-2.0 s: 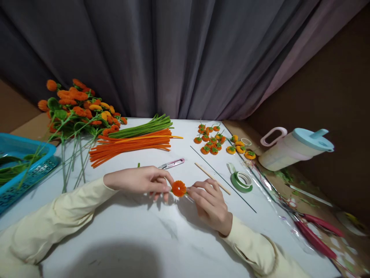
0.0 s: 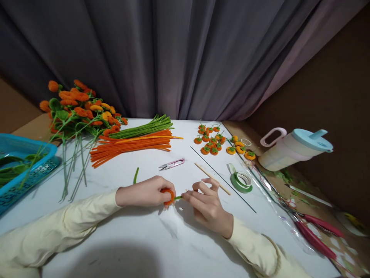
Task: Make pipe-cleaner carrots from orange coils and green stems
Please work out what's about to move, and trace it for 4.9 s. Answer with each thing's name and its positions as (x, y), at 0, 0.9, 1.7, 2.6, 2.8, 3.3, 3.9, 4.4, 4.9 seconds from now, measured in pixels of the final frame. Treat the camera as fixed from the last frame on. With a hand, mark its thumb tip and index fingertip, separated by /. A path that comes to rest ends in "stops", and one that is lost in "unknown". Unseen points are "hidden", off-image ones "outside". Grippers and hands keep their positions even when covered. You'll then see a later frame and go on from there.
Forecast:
orange pipe-cleaner coil: (168, 196) (180, 191) (173, 194) (172, 197) (170, 201) (178, 175) (175, 187) (176, 182) (175, 182)
green pipe-cleaner stem: (151, 196) (163, 193) (150, 193) (154, 196) (152, 195) (167, 155) (191, 161) stops
left hand: (170, 198)/(170, 206) (177, 190)/(173, 193) (174, 194)/(175, 193) (181, 196)/(174, 204) (180, 203)/(172, 212) (180, 169)/(177, 182) (181, 186)/(189, 193) (184, 188)/(193, 184) (178, 189)/(186, 176)
right hand: (195, 198)/(183, 200) (193, 195)/(180, 189) (188, 198)/(179, 198) (188, 200)/(179, 196) (187, 201)/(180, 199) (188, 196)/(183, 184) (189, 185)/(180, 189) (186, 181)/(182, 186) (186, 182)/(181, 187)

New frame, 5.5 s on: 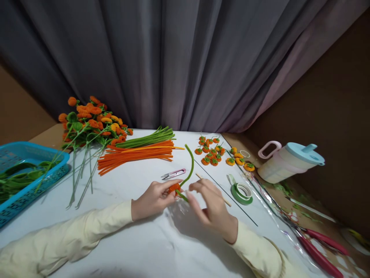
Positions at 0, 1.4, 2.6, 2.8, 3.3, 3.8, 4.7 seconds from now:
orange pipe-cleaner coil: (174, 189) (179, 195) (177, 198) (178, 193) (181, 198) (183, 202) (183, 196)
green pipe-cleaner stem: (192, 168) (203, 194) (189, 181) (195, 188) (187, 211) (181, 246) (173, 219)
left hand: (176, 193)/(183, 184) (181, 196)/(182, 197) (182, 206)/(184, 207) (179, 199)/(187, 194) (179, 206)/(192, 189) (180, 208)/(194, 199) (180, 201)/(190, 191)
right hand: (191, 193)/(189, 193) (189, 197)/(179, 197) (182, 195)/(187, 203) (186, 195)/(184, 203) (185, 206)/(189, 211) (184, 210)/(188, 215) (181, 202)/(183, 210)

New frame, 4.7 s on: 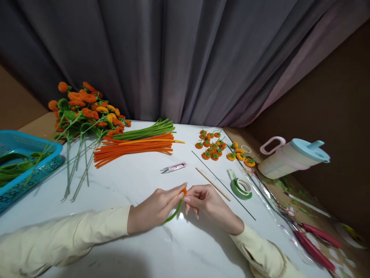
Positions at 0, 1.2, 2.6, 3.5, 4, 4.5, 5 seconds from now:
orange pipe-cleaner coil: (184, 192) (181, 194) (178, 183) (179, 196) (179, 193) stops
green pipe-cleaner stem: (174, 214) (166, 232) (186, 170) (194, 180) (189, 180) (191, 178) (188, 175)
left hand: (181, 196)/(191, 187) (186, 199)/(180, 191) (182, 189)/(185, 184) (184, 197)/(185, 193) (181, 193)/(182, 188) (181, 193)/(185, 190) (181, 189)/(181, 191)
right hand: (182, 198)/(184, 205) (181, 198)/(186, 202) (180, 186)/(183, 186) (186, 195)/(181, 199) (188, 199)/(186, 198) (186, 198)/(181, 199) (187, 196)/(182, 193)

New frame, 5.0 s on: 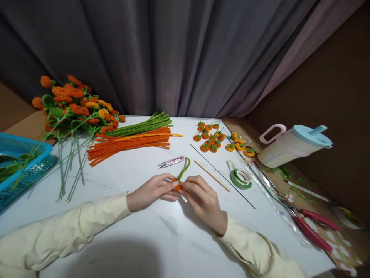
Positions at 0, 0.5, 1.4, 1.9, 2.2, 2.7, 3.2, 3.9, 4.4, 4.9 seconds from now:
left hand: (178, 183)/(179, 185) (180, 185)/(179, 191) (182, 195)/(181, 194) (180, 193)/(181, 192) (180, 193)/(182, 187) (179, 193)/(180, 188) (180, 195)/(176, 192) (180, 189)/(179, 187) (180, 191)/(177, 189) (177, 189)/(181, 189)
right hand: (185, 190)/(179, 187) (190, 192)/(178, 187) (186, 196)/(176, 198) (187, 194)/(176, 192) (187, 193)/(177, 187) (189, 191)/(183, 192) (185, 189)/(181, 194) (185, 188)/(180, 192) (184, 189)/(180, 194) (185, 193)/(180, 198)

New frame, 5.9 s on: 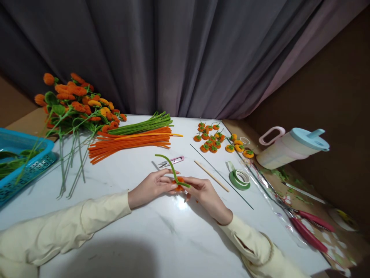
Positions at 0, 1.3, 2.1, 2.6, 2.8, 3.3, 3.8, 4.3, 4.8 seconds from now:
orange pipe-cleaner coil: (179, 185) (180, 185) (177, 189) (178, 186) (179, 186) (167, 184) (176, 187) stops
green pipe-cleaner stem: (172, 167) (175, 166) (170, 170) (166, 171) (172, 168) (181, 180) (181, 190) (179, 189) (176, 189)
left hand: (179, 185)/(180, 176) (178, 184)/(182, 177) (180, 185)/(180, 185) (179, 183)/(179, 182) (179, 182)/(180, 178) (174, 171)/(180, 183) (178, 180)/(181, 187) (177, 181)/(180, 183) (177, 182)/(178, 185)
right hand: (182, 184)/(176, 179) (181, 190)/(176, 180) (186, 187)/(181, 191) (187, 184)/(184, 189) (186, 186)/(182, 189) (191, 186)/(183, 181) (186, 191)/(177, 188) (187, 190)/(178, 188) (187, 193)/(174, 190)

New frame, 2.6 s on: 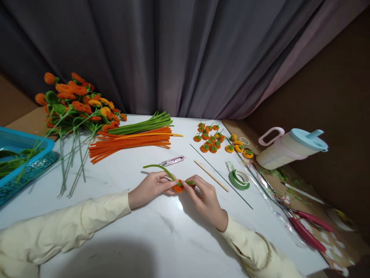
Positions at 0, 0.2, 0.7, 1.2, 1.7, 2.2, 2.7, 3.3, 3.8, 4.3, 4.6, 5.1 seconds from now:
orange pipe-cleaner coil: (178, 186) (179, 186) (168, 184) (176, 186) (175, 186) (175, 186) (173, 186) (173, 190) (173, 190) (173, 188) (173, 185) (172, 184)
green pipe-cleaner stem: (166, 171) (172, 167) (181, 179) (181, 189) (179, 189) (176, 188) (177, 183) (182, 185) (182, 186) (188, 178) (188, 172) (187, 175)
thin wooden stick: (211, 176) (211, 176) (211, 176) (211, 176) (211, 176) (211, 176) (211, 176) (211, 176) (211, 176) (211, 176) (212, 176) (223, 185)
left hand: (179, 182)/(179, 182) (179, 182)/(180, 178) (174, 171)/(181, 183) (178, 180)/(182, 186) (177, 180)/(180, 183) (177, 182)/(178, 185) (176, 181)/(181, 182) (176, 184)/(182, 186) (175, 189)/(186, 187) (175, 184)/(181, 185) (175, 181)/(178, 178) (174, 177)/(179, 179)
right hand: (187, 184)/(184, 189) (186, 185)/(182, 189) (191, 186)/(184, 181) (186, 191)/(177, 187) (187, 190)/(179, 188) (187, 193)/(175, 189) (189, 188)/(177, 182) (191, 183)/(186, 186) (193, 181)/(187, 185) (203, 171)/(201, 165) (215, 171)/(216, 171) (222, 185)/(216, 185)

